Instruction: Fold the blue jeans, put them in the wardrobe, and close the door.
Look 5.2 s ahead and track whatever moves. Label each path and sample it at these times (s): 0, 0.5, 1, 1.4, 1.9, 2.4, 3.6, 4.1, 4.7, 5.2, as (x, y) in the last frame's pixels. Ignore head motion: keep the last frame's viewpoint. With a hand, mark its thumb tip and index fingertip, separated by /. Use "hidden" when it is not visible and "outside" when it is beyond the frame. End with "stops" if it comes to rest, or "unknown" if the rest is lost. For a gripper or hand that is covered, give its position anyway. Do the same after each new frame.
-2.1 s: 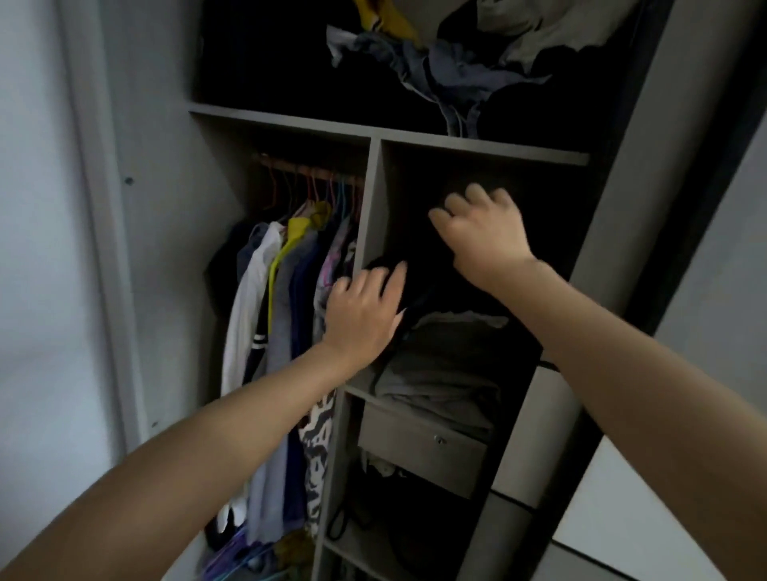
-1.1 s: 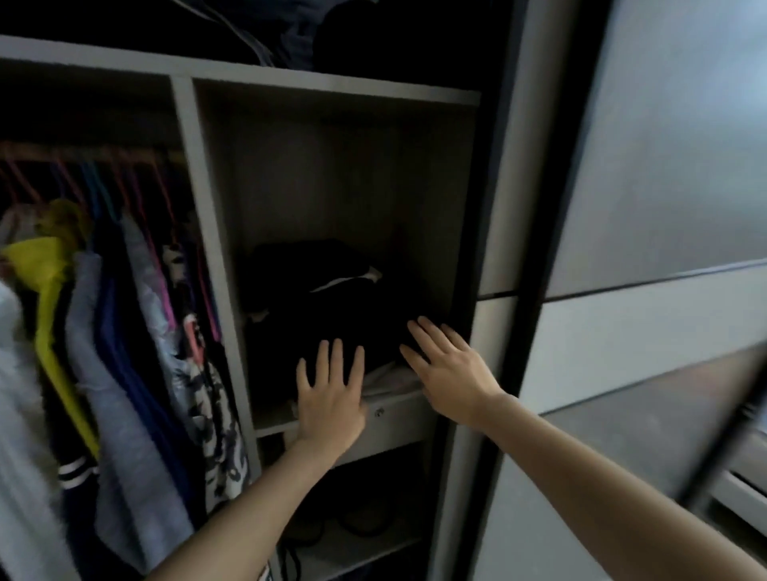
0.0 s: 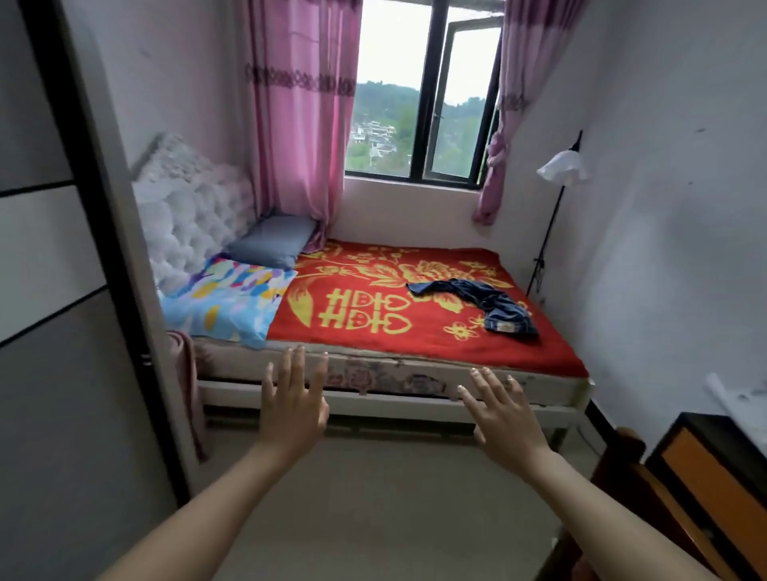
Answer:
blue jeans: (482, 298) (482, 298) (482, 298) (482, 298) (482, 298) (482, 298) (485, 292) (473, 280) (474, 258) (466, 267)
left hand: (312, 432)/(321, 369) (389, 325)/(390, 289) (474, 300)/(470, 278) (473, 300)/(467, 285) (474, 299)/(466, 290) (493, 301)/(483, 297) (489, 297)/(490, 295) (486, 242)/(483, 240) (477, 210)/(471, 194) (483, 200)/(484, 202)
right hand: (497, 465)/(478, 413) (517, 338)/(512, 317) (570, 334)/(573, 318) (551, 321)/(551, 310) (537, 308)/(538, 301) (530, 314)/(540, 313) (516, 309)/(523, 307) (478, 260)/(496, 254) (495, 209)/(496, 209) (485, 226)/(489, 218)

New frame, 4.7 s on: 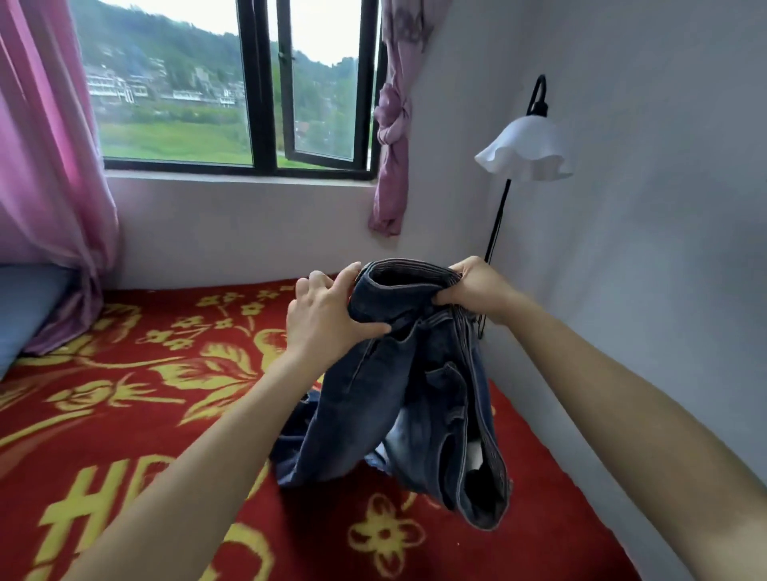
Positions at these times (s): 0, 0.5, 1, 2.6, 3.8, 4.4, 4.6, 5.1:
blue jeans: (389, 395) (373, 416) (370, 401) (56, 377) (396, 466) (396, 466) (396, 466) (395, 475)
left hand: (385, 326)/(357, 265) (400, 284)/(403, 294) (413, 255)/(408, 273) unknown
right hand: (437, 304)/(439, 303) (416, 357)/(419, 316) (464, 404)/(498, 368) outside (481, 459)/(493, 442) outside outside outside

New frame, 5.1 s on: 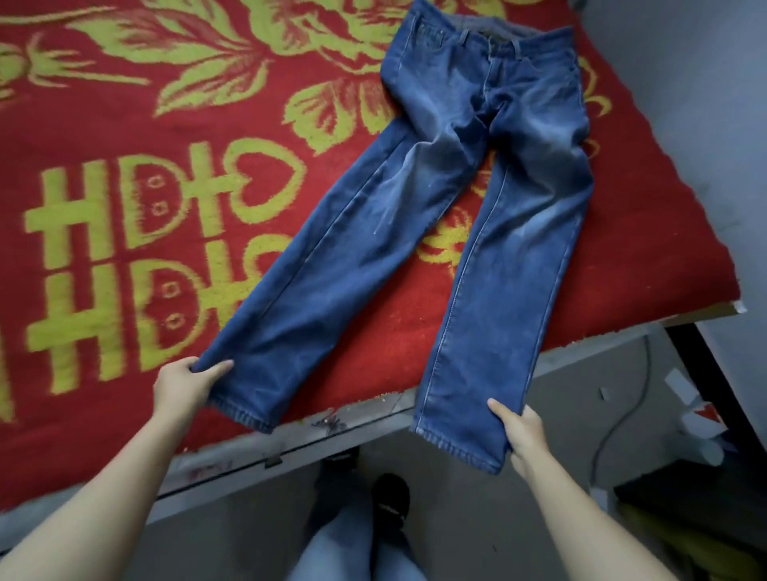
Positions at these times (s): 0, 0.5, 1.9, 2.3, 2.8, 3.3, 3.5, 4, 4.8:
blue jeans: (461, 192) (443, 191) (399, 212) (381, 214) (381, 214) (381, 199) (388, 201) (386, 182) (354, 214)
left hand: (232, 363)/(221, 375) (179, 439)/(168, 436) (182, 448)/(156, 452) (278, 280)/(235, 250) (435, 163)/(403, 147) (446, 158)/(441, 174) (463, 148)/(457, 164) (362, 114)/(364, 121) (299, 274)/(291, 282)
right hand: (487, 401)/(489, 397) (504, 475)/(510, 463) (271, 387)/(284, 352) (433, 255)/(446, 230) (556, 122)/(555, 91) (552, 96)/(531, 93) (562, 80)/(548, 76) outside (415, 232)/(395, 200)

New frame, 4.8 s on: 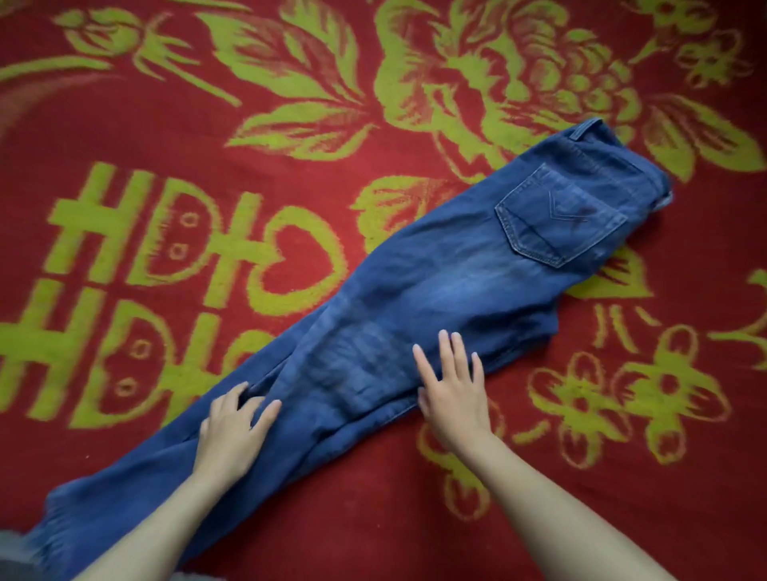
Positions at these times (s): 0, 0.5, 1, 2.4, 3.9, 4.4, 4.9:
blue jeans: (383, 323) (383, 323) (352, 361) (305, 371) (469, 273) (469, 273) (479, 276)
left hand: (272, 402)/(266, 396) (142, 478)/(133, 456) (53, 528)/(56, 501) outside (390, 366)/(395, 320) (324, 337)/(369, 288) (345, 316)/(374, 296)
right hand: (427, 417)/(425, 363) (282, 547)/(290, 482) (156, 569)/(172, 505) (100, 574)/(89, 509) (454, 376)/(459, 333) (470, 427)/(448, 363) (465, 390)/(443, 362)

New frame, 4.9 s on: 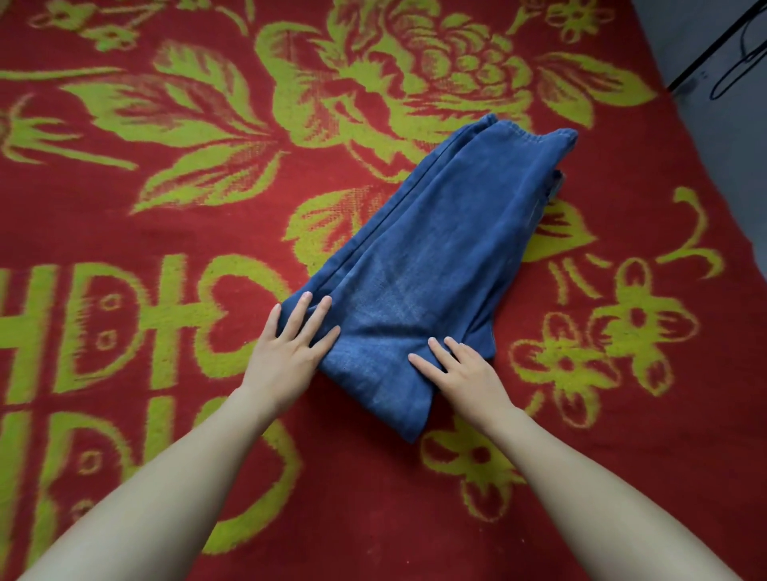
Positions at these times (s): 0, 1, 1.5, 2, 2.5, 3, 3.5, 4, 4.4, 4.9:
blue jeans: (431, 270) (390, 376) (438, 329) (427, 314) (424, 314) (429, 310) (419, 394) outside hidden hidden
left hand: (308, 352)/(333, 322) (237, 311)/(243, 207) (417, 393)/(407, 334) (440, 354)/(437, 308) (355, 425)/(394, 356) (379, 371)/(400, 359) (386, 467)/(414, 418) outside unknown
right hand: (453, 387)/(423, 366) (460, 434)/(448, 416) (571, 292)/(508, 286) (493, 304)/(507, 263) (460, 378)/(444, 324) (450, 402)/(435, 380) (496, 492)/(458, 464) outside unknown

